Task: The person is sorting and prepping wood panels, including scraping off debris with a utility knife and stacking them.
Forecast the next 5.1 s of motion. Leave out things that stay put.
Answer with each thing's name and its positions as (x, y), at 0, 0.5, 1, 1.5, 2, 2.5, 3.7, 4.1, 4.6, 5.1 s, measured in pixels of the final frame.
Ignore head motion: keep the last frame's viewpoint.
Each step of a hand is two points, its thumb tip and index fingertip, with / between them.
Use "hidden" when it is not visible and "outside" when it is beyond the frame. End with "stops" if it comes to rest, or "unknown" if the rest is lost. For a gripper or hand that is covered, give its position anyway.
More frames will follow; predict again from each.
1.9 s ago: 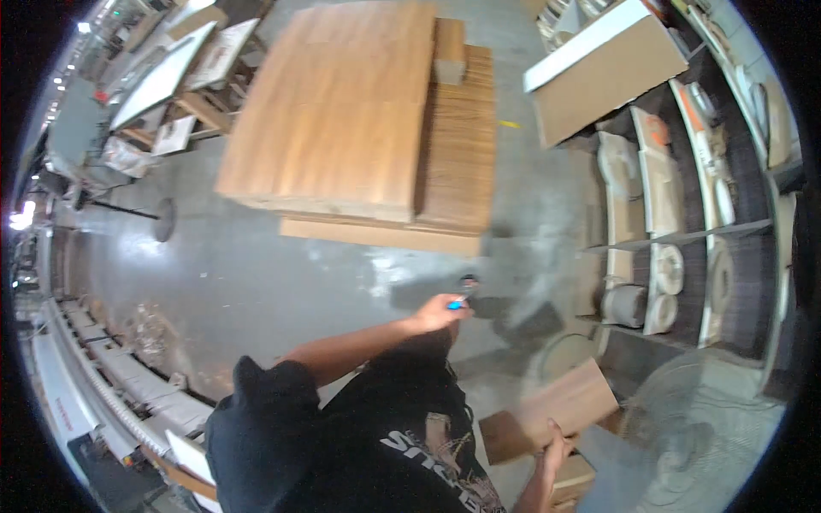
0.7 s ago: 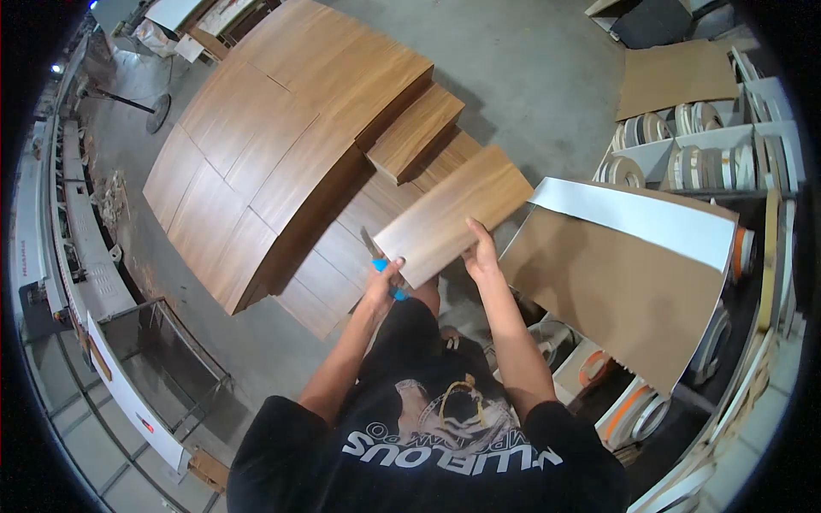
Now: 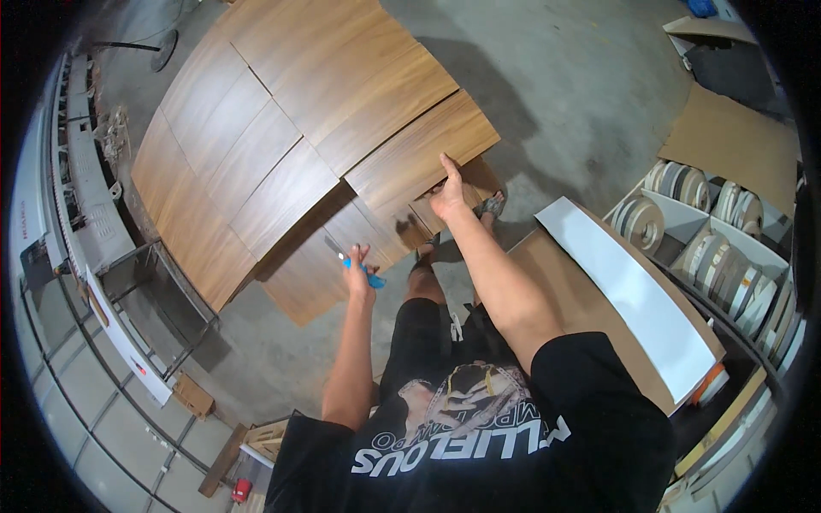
small brown wood-grain panel: (422, 153) (410, 161) (412, 160) (412, 175) (412, 175) (412, 175) hidden hidden hidden hidden
blue utility knife: (355, 265) (389, 272) (368, 244) (373, 247) (377, 256) (505, 98) outside outside outside outside
left hand: (356, 245)/(362, 244) (367, 260)/(375, 265) (338, 221)/(353, 220) (352, 227)/(380, 225) (348, 266)/(371, 255) (465, 107)/(473, 115) outside outside outside outside
right hand: (444, 154)/(436, 155) (466, 159)/(453, 170) (457, 108)/(444, 129) (502, 123)/(479, 147) (485, 143)/(462, 171) (537, 28)/(524, 30) outside outside unknown

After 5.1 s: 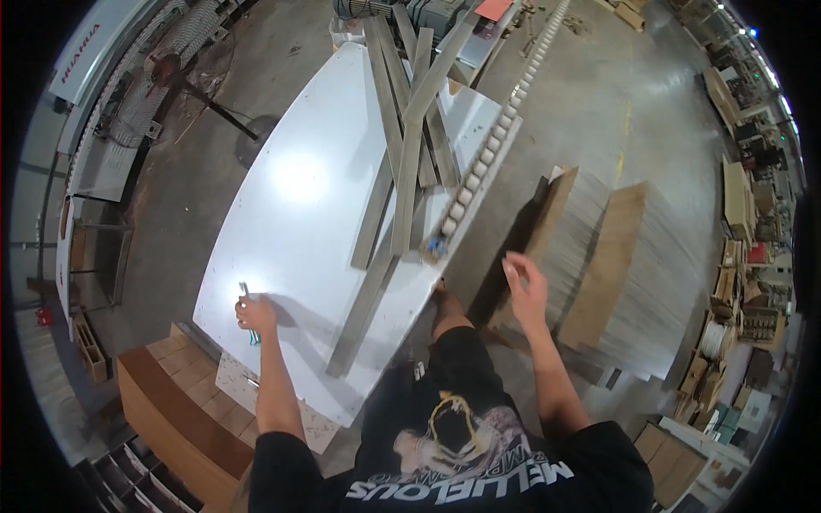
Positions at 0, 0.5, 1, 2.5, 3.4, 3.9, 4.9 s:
bundle of long grey wood strips: (404, 147) (391, 124) (384, 174) (377, 224) (380, 237) (383, 242) (391, 229)
left hand: (259, 293)/(244, 294) (386, 89)/(369, 113) (362, 163)/(357, 169) (343, 257)/(328, 256) (366, 288)/(350, 279) (361, 270)/(346, 258) (350, 263)/(333, 253)
right hand: (503, 266)/(507, 255) (407, 85)/(422, 101) (366, 166)/(382, 166) (376, 275)/(367, 267) (393, 288)/(390, 285) (396, 289)/(389, 285) (393, 283)/(378, 273)

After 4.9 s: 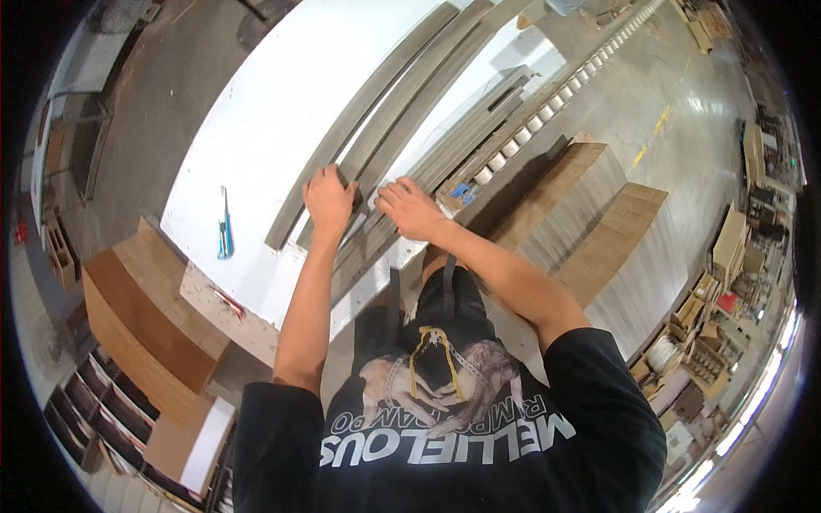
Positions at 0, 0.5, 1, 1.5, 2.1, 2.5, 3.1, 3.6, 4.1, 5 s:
bundle of long grey wood strips: (404, 151) (404, 151) (389, 166) (380, 180) (398, 187) (394, 183) (400, 187) (411, 172) (416, 165) (417, 161)
left hand: (352, 183)/(334, 169) (348, 201)/(330, 197) (356, 206)/(327, 184) (335, 201)/(307, 169) (325, 215)/(318, 212) (343, 210)/(329, 187) (313, 155)/(296, 140) (324, 191)/(328, 187) (496, 60)/(483, 61) (322, 143)/(316, 128)
right hand: (397, 216)/(382, 201) (397, 219)/(370, 200) (398, 220)/(374, 200) (396, 222)/(371, 199) (395, 220)/(357, 194) (396, 229)/(364, 195) (393, 234)/(358, 194) (385, 243)/(347, 197) (379, 227)/(351, 199) (381, 229)/(351, 199)

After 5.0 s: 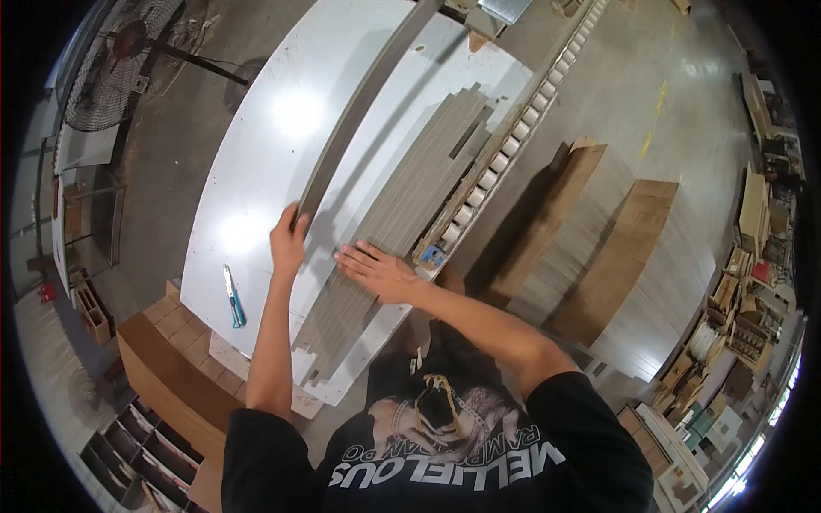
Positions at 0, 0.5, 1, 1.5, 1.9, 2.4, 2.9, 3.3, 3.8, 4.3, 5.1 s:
bundle of long grey wood strips: (387, 224) (375, 239) (360, 262) (358, 271) (366, 256) (356, 266) (351, 275) (352, 274) (341, 278) (354, 277) (234, 341)
left hand: (305, 216)/(298, 203) (313, 309)/(309, 296) (288, 371)/(291, 362) (294, 358)/(298, 349) (289, 345)/(294, 336) (283, 354)/(289, 346) (303, 370)/(311, 360) (289, 362)/(293, 351) (305, 381)/(302, 377) (331, 397)/(328, 391) (289, 371)/(280, 345)
right hand: (374, 286)/(340, 264) (376, 304)/(336, 273) (475, 76)/(491, 71) (458, 117)/(471, 110) (470, 95)/(463, 95) (443, 109)/(451, 110) (452, 106)/(468, 107) (458, 102)/(459, 103) (364, 307)/(317, 255) (364, 297)/(311, 290) (179, 436)/(149, 363)

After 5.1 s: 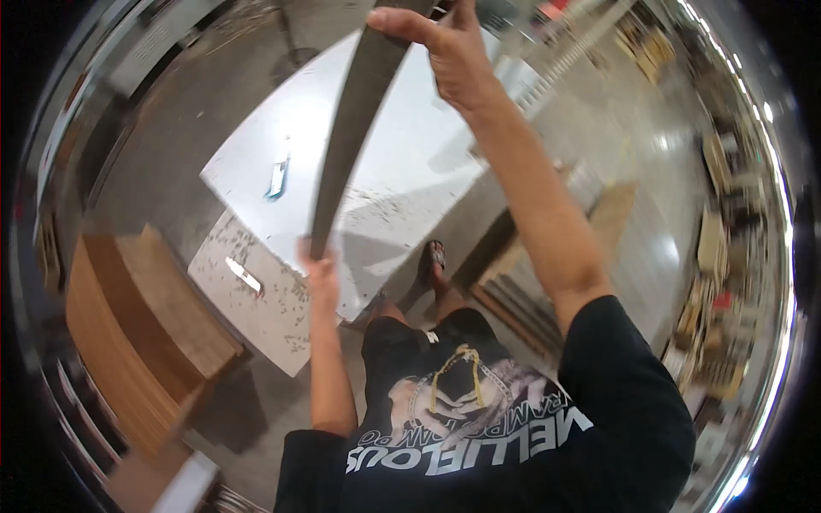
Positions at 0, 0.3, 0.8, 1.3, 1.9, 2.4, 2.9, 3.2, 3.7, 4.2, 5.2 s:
bundle of long grey wood strips: (363, 96) (455, 177) (512, 335) (506, 287) (518, 287) (518, 284) (521, 286) (527, 287) (541, 286) (500, 284) (497, 267)
left hand: (319, 257)/(307, 238) (258, 268)/(276, 241) (320, 278)/(337, 300) (419, 203)/(419, 220) (428, 202)/(421, 211) (429, 208)/(430, 216) (435, 207)/(426, 215) (448, 210)/(435, 215) (444, 213)/(425, 220) (417, 229)/(409, 230) (442, 212)/(442, 224)
right hand: (375, 14)/outside (539, 137)/(537, 130) (550, 336)/(537, 328) (532, 306)/(524, 306) (545, 299)/(536, 290) (535, 299)/(530, 298) (531, 294)/(524, 299) (541, 302)/(534, 304) (542, 318)/(533, 314) (518, 303)/(513, 294) (518, 287)/(514, 283)

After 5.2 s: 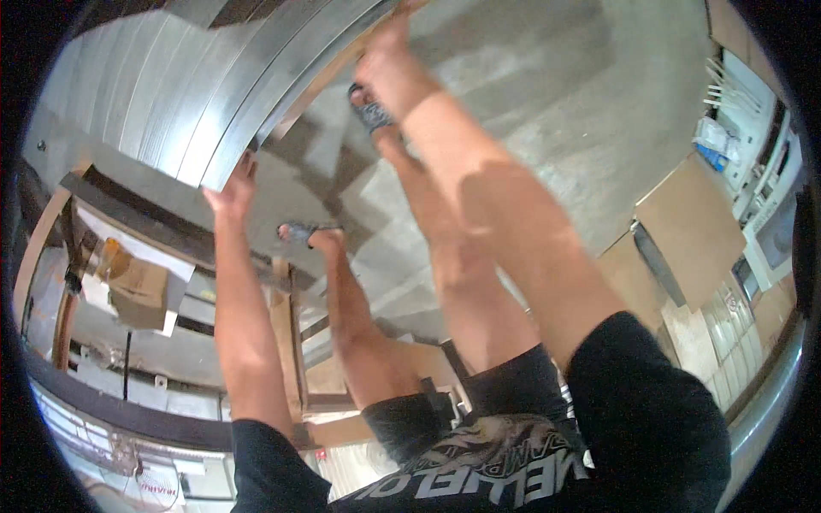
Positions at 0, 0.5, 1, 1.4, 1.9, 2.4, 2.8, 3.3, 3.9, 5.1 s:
blue utility knife: hidden hidden (233, 462) (233, 462) (233, 462) (233, 462) (233, 462) (233, 462) (233, 462) (285, 450)
bundle of long grey wood strips: (298, 64) (308, 30) (169, 385) (169, 385) hidden hidden hidden hidden hidden hidden
pair of long grey wood strips: hidden hidden hidden hidden hidden (58, 398) (90, 434) (155, 455) (158, 462) (158, 462)
left hand: (197, 164)/(220, 142) (184, 183)/(198, 157) (236, 378)/(218, 373) (259, 463)/(252, 460) (313, 458)/(305, 451) (359, 440)/(353, 436) (341, 445)/(341, 434) (402, 418)/(400, 408) (473, 380)/(475, 372) (317, 450)/(314, 443)
right hand: (368, 8)/(360, 1) (356, 21)/(319, 17) (517, 75)/(514, 74) (477, 223)/(475, 209) (226, 470)/(210, 466) (79, 393)/(59, 382) (136, 418)/(121, 415) (206, 428)/(193, 425) (220, 419)/(198, 401) (289, 442)/(284, 438)

